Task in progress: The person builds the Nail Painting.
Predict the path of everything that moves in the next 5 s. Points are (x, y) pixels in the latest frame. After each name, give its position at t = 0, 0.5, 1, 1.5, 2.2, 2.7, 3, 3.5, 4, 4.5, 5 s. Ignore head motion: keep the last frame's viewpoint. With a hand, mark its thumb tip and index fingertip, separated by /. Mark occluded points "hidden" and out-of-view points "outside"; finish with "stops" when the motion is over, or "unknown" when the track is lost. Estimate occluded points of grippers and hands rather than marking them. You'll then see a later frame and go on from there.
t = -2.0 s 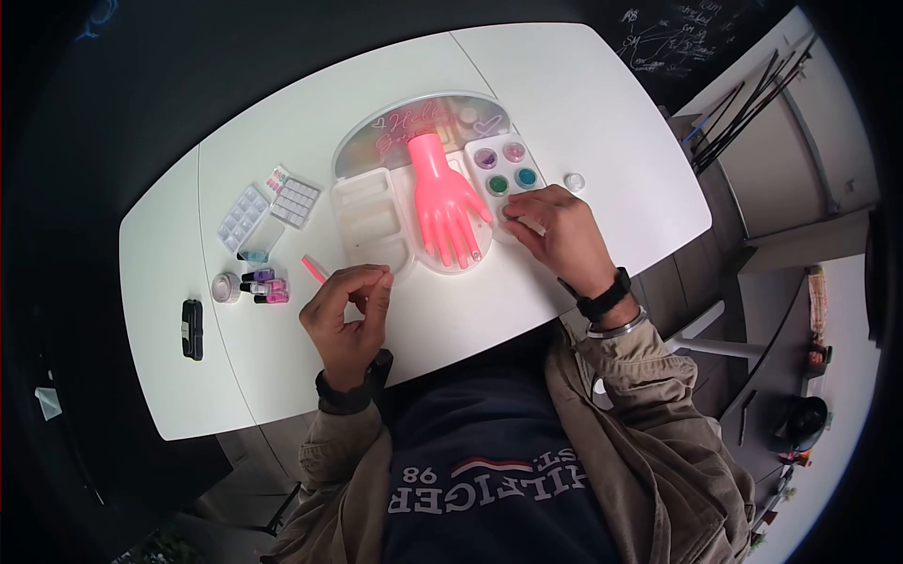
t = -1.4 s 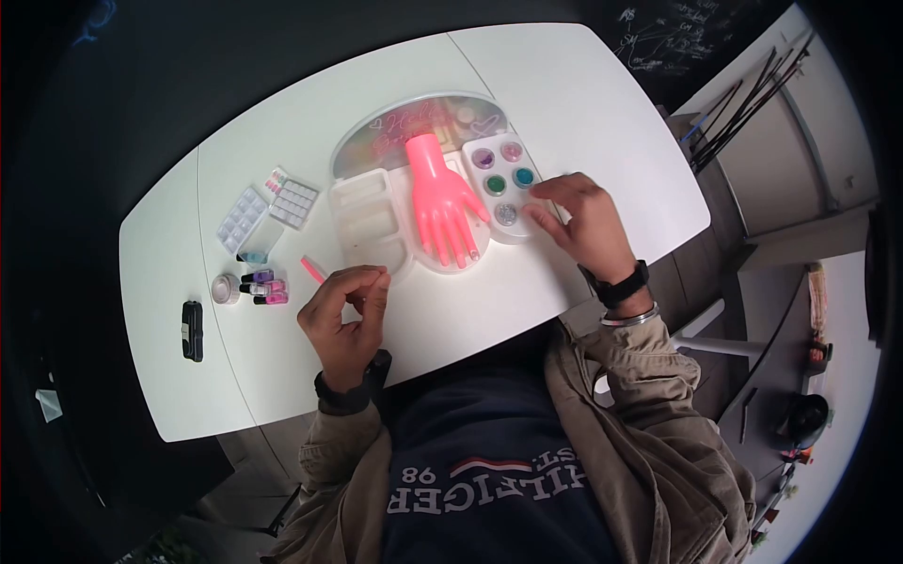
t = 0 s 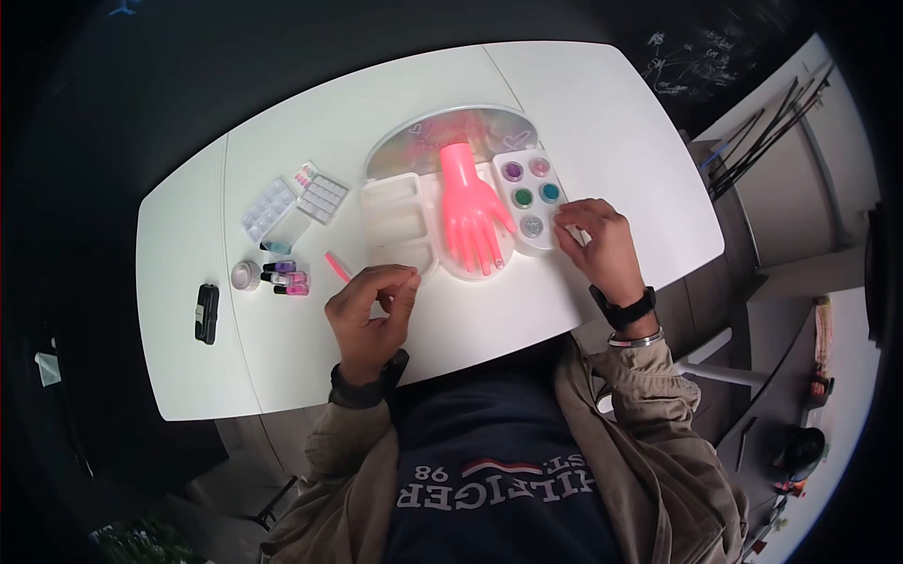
larger clear tray of false nails: (268, 209) (268, 209) (268, 209) (273, 194) (258, 218) (272, 207) (275, 203) (259, 141) (394, 159) (404, 167) (418, 175)
left hand: (410, 278)/(408, 274) (390, 273)/(386, 269) (252, 236)/(234, 225) (276, 192)/(254, 177) (328, 200)/(302, 188) (268, 196)/(241, 192) (278, 225)/(255, 199) (245, 158)/(232, 154) (357, 177)/(348, 147) (353, 178)/(345, 153) (326, 212)/(312, 187)
right hand: (562, 231)/(562, 221) (568, 233)/(568, 218) (661, 247)/(657, 240) (688, 254)/(683, 246) (668, 256)/(662, 253) (669, 254)/(661, 252) unknown

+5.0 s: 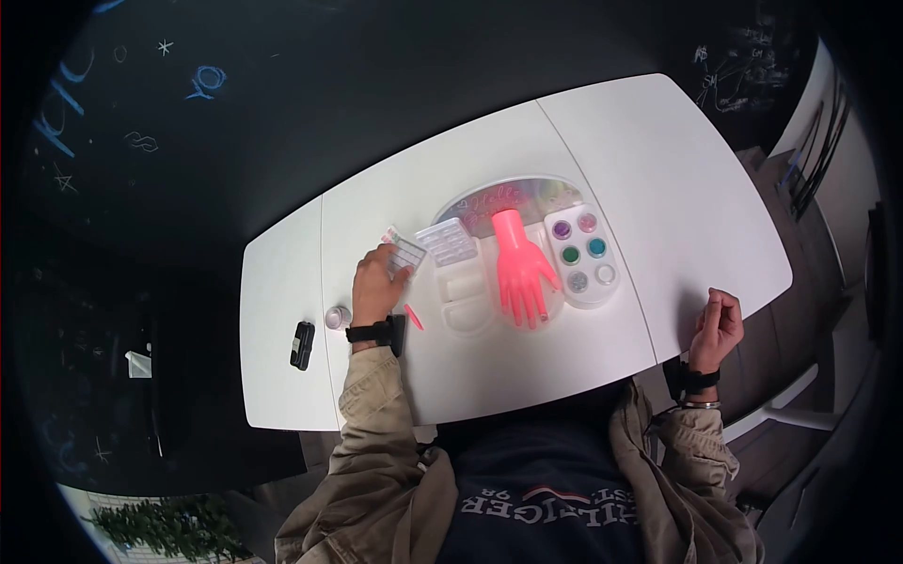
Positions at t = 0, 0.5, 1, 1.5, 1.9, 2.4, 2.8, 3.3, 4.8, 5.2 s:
smaller clear tray of false nails: (406, 254) (400, 264) (432, 240) (441, 236) (446, 246) stops
colourful nail sticker sheet: (391, 237) (391, 237) (391, 237) (391, 237) (391, 237) (388, 229) (391, 225) (437, 220) (441, 236) (441, 236)
left hand: (404, 269)/(392, 248) (387, 265)/(378, 251) (407, 249)/(405, 242) (430, 254)/(437, 242) (382, 238)/(380, 210) (386, 239)/(384, 210) (368, 213)/(368, 201) (400, 219)/(391, 215) (381, 291)/(362, 273) (369, 294)/(351, 276)
right hand: (715, 294)/(709, 293) (715, 295)/(709, 294) (715, 292)/(709, 292) (715, 293)/(710, 293) (715, 293)/(710, 291) (714, 293)/(709, 291) (714, 293)/(709, 291) (714, 292)/(709, 290) (725, 300)/(718, 297) (665, 342)/(660, 339)

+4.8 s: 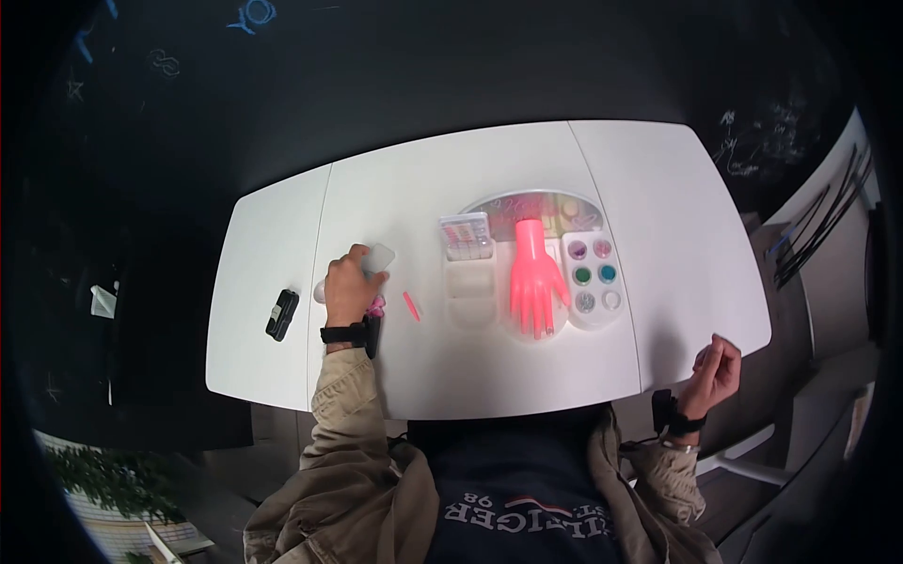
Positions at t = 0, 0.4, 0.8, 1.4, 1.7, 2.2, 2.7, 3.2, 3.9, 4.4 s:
round clear jar: (320, 292) (324, 293) (327, 293) (333, 293) (323, 290) (474, 274) (478, 278) (472, 283) stops
pink nail file: (411, 306) (411, 306) (411, 306) (411, 306) (411, 306) (411, 306) (411, 306) (411, 306) (431, 291) (449, 289)
left hand: (381, 274)/(365, 252) (370, 275)/(356, 252) (323, 305)/(310, 294) (327, 308)/(330, 283) (321, 301)/(319, 278) (469, 298)/(478, 274) (475, 302)/(479, 277) (396, 302)/(399, 286) (425, 295)/(427, 290) (434, 293)/(440, 288)
right hand: (717, 343)/(711, 339) (673, 369)/(666, 366) (618, 373)/(619, 369) (583, 373)/(584, 369) (571, 373)/(576, 369) (567, 380)/(572, 377) (576, 377)/(579, 375) (577, 374)/(580, 373) stops

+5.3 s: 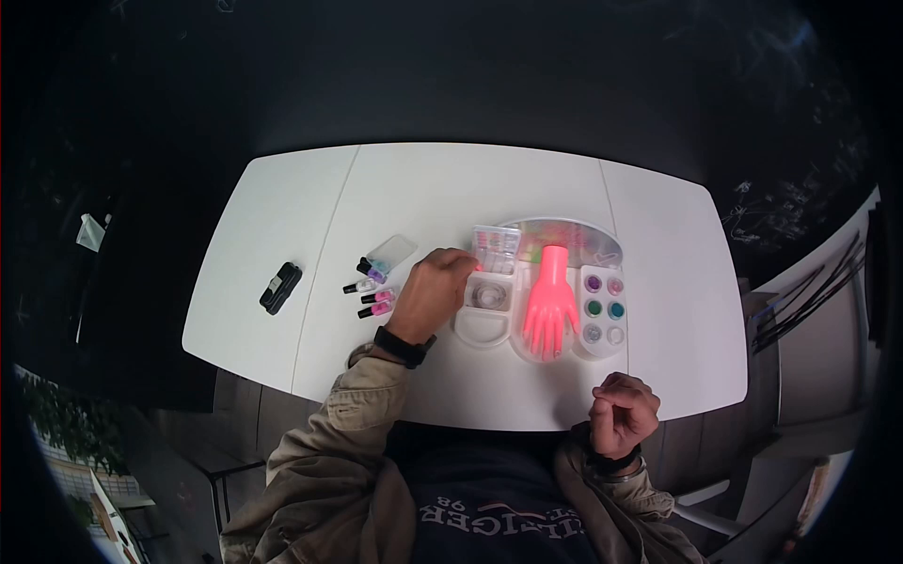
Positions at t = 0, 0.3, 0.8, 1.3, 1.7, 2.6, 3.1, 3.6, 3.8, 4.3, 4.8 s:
translucent plastic lid: (392, 252) (395, 251) (399, 249) (452, 295) (488, 294) stops
magenta nail polish bottle: (375, 310) (375, 310) (375, 310) (375, 310) (375, 310) (375, 310) (375, 309) (370, 309) (376, 299) (490, 315) (483, 318)
left hand: (466, 270)/(473, 263) (427, 254)/(429, 241) (395, 272)/(385, 241) (450, 315)/(458, 284) (478, 313)/(486, 292) (359, 283)/(356, 269) (370, 318)/(364, 295) (361, 316)/(356, 292) (365, 301)/(359, 278) (473, 316)/(480, 281) (471, 323)/(479, 284)

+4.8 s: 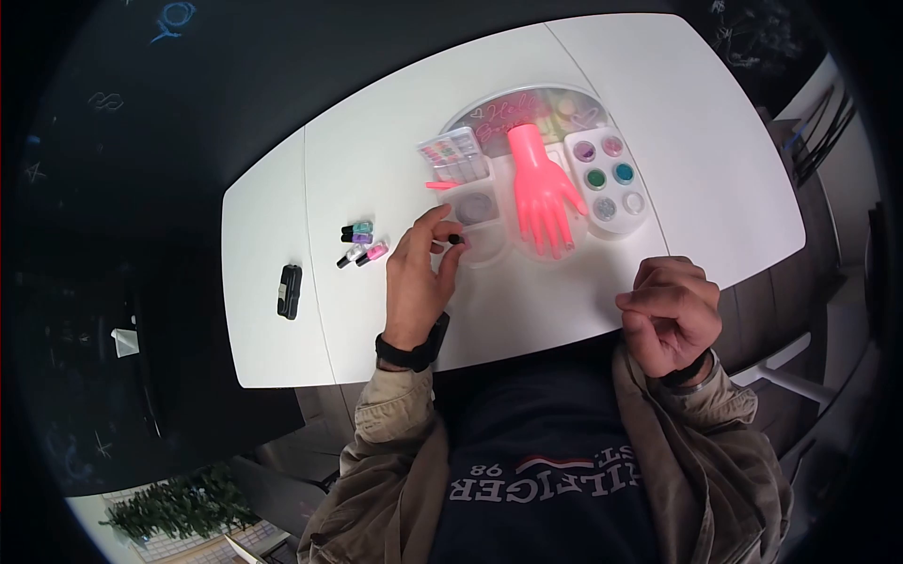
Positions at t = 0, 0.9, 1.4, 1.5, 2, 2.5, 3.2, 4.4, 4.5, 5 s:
teal nail polish bottle: (357, 228) (357, 228) (359, 227) (346, 215) (411, 222) (495, 233) stops
purple nail polish bottle: (357, 238) (357, 238) (357, 238) (357, 238) (357, 238) (357, 238) (357, 238) (452, 246) (467, 247) (479, 235)
left hand: (459, 248)/(444, 206) (346, 244)/(330, 231) (370, 227)/(341, 215) (358, 217)/(331, 199) (469, 241)/(477, 211) (495, 242)/(500, 216) (328, 219)/(328, 211) (437, 250)/(442, 234) (461, 252)/(468, 236) (474, 243)/(479, 225)

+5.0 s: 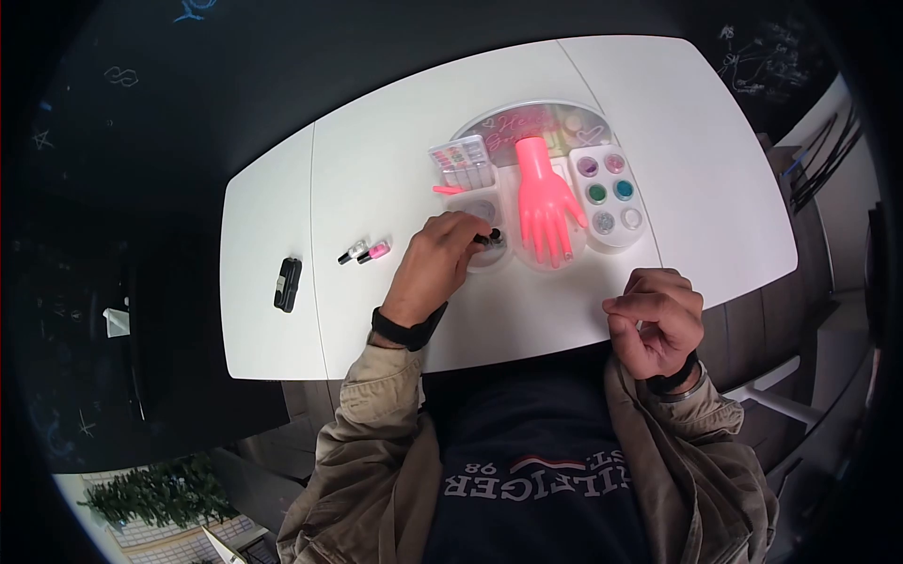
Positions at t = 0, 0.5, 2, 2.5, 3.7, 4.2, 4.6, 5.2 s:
light pink nail polish bottle: (374, 252) hidden (468, 259) (472, 248) (471, 250) (467, 249) stops
left hand: (476, 247)/(483, 230) (431, 233)/(433, 214) (467, 268)/(469, 248) (469, 259)/(473, 231) (467, 254)/(476, 217) (464, 253)/(475, 217) (469, 249)/(476, 215) (348, 237)/(340, 232)

